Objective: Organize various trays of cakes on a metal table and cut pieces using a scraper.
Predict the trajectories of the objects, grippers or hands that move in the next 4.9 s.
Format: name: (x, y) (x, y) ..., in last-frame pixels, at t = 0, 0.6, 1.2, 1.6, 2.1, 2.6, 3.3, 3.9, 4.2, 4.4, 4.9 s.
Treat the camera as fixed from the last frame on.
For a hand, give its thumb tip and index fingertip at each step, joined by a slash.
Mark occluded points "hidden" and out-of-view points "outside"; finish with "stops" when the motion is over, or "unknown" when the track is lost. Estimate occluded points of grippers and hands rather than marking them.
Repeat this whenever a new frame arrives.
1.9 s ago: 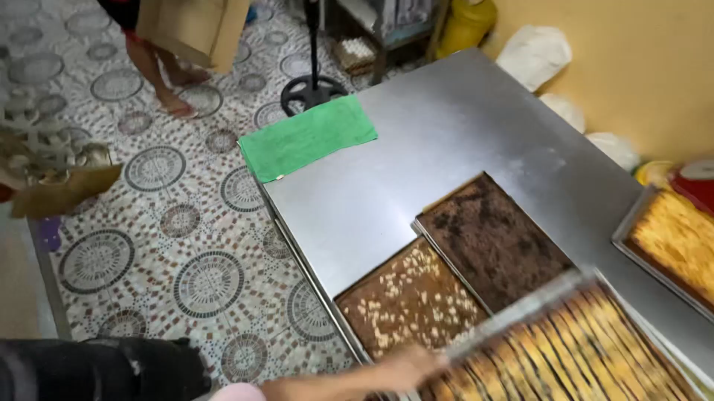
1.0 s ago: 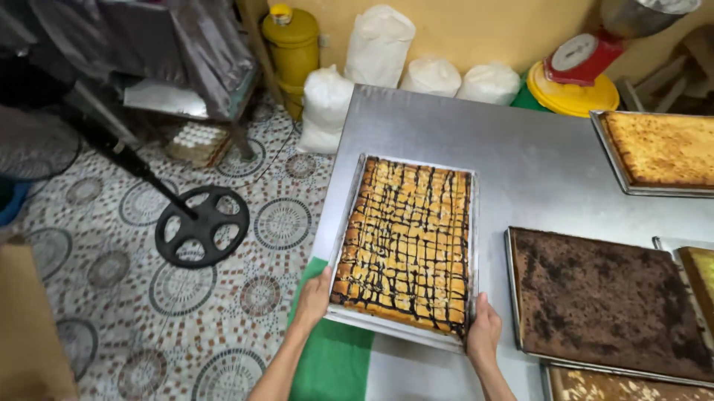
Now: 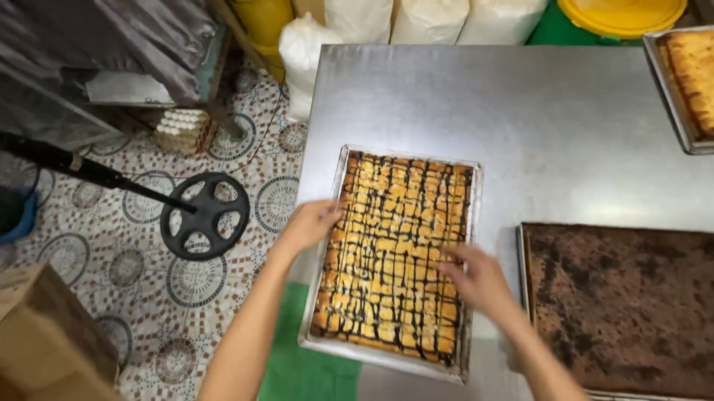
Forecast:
left hand: (341, 212)/(341, 203) (356, 153)/(359, 149) (348, 156)/(357, 144) (349, 155)/(357, 149) (366, 161)/(369, 153) (392, 167)/(397, 163) (442, 172)/(447, 165) (443, 173)/(447, 162) (446, 167)/(450, 157) (445, 168)/(448, 160) (448, 163)/(446, 153)
right hand: (435, 264)/(442, 253) (377, 160)/(379, 156) (373, 164)/(376, 153) (380, 145)/(382, 132) (483, 237)/(494, 223) (470, 247)/(480, 235) (473, 233)/(484, 222) (464, 181)/(473, 169) (470, 176)/(476, 166) (465, 176)/(471, 168) (473, 182)/(485, 169)

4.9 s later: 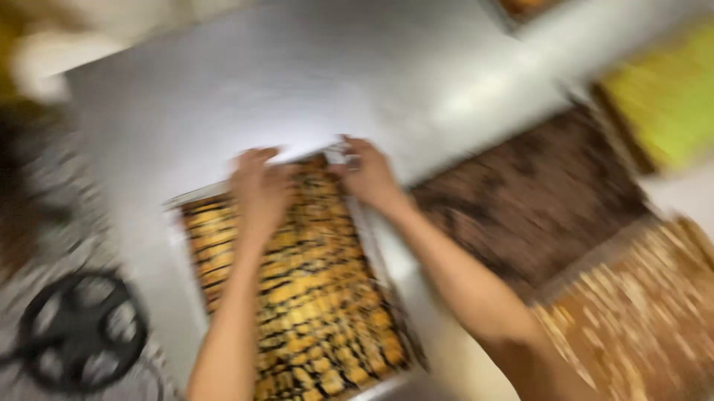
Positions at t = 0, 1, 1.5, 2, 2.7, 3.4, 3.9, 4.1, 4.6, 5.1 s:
left hand: (291, 169)/(282, 159) outside/(520, 390) outside outside outside outside outside outside outside outside
right hand: (332, 172)/(337, 148) outside unknown

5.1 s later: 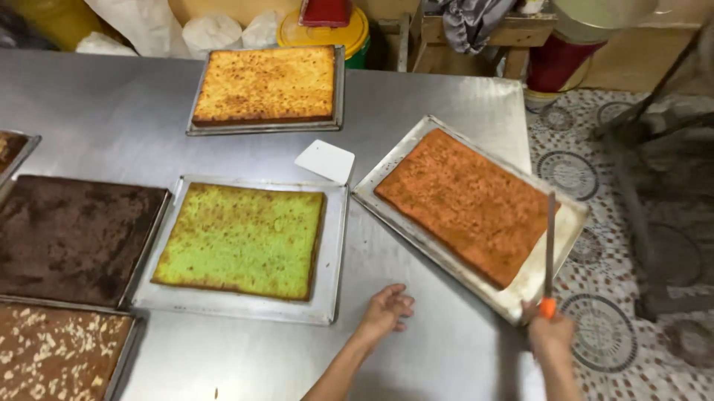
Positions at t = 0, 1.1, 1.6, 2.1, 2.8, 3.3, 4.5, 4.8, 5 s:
tray of orange-brown cake: (466, 207) outside outside hidden hidden hidden hidden hidden hidden
left hand: (406, 307)/(405, 291) outside outside outside outside outside outside outside outside

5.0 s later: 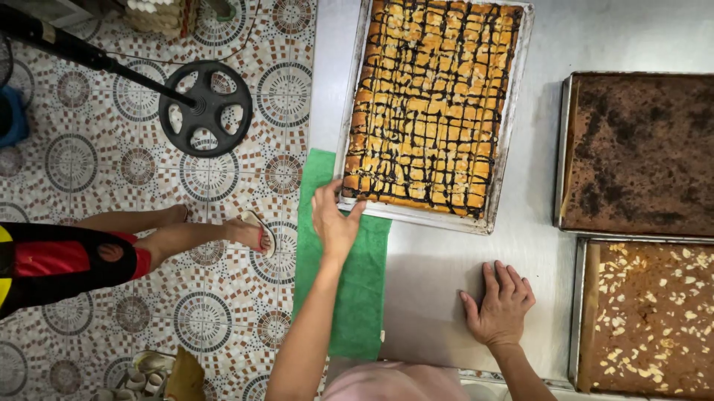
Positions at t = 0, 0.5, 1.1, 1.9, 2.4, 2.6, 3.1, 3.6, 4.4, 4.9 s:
left hand: (365, 202)/(340, 181) (351, 202)/(351, 154) (354, 205)/(339, 155) (346, 179)/(345, 155) (347, 180)/(345, 159) (346, 174)/(344, 157) (346, 172)/(340, 153) (348, 166)/(338, 152) (354, 182)/(347, 162) (361, 209)/(360, 183)

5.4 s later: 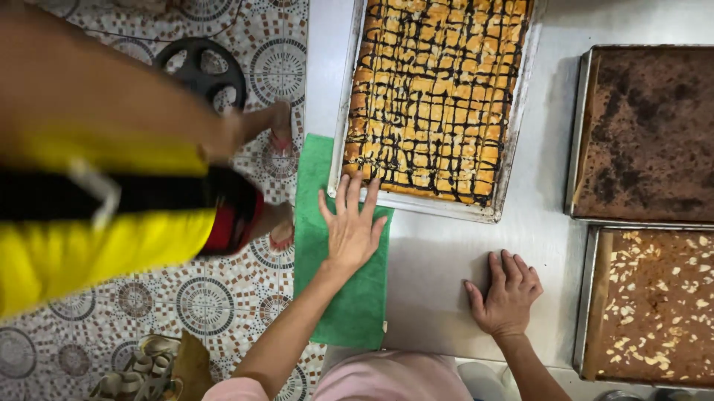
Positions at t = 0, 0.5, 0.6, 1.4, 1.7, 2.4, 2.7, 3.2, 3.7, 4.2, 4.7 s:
left hand: (387, 213)/(373, 179) (382, 222)/(377, 184) (384, 223)/(377, 184) (198, 227)/(209, 218) (196, 138)/(212, 130) outside outside outside outside outside outside
right hand: (468, 285)/(495, 256) (466, 285)/(493, 253) (466, 285)/(493, 254) (324, 262)/(355, 257) (300, 245)/(339, 245) (307, 234)/(338, 241) (277, 140)/(294, 160) (236, 91)/(244, 104) (241, 111)/(248, 124) (241, 130)/(246, 143) (226, 151)/(232, 161)

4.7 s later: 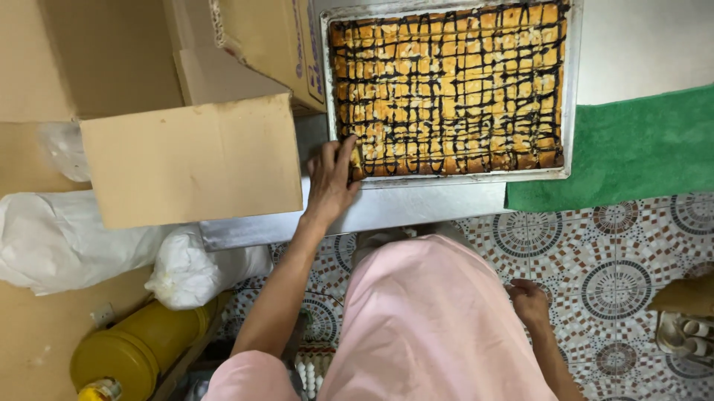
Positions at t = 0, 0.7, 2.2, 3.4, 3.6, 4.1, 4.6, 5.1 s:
tray of chocolate-drizzled cake: (448, 91) (448, 91) (448, 91) (448, 91) (448, 91) (475, 88) stops
left hand: (355, 185)/(354, 140) (354, 187)/(351, 144) (475, 187)/(497, 169) (612, 203)/(608, 198) (603, 194)/(601, 187) (617, 124)/(611, 114) (567, 48)/outside (560, 55)/outside
right hand: (509, 286)/(512, 280) (513, 275)/(515, 271) (553, 325)/(543, 311) outside outside (612, 23)/outside (555, 32)/(544, 22) (559, 36)/(543, 23)

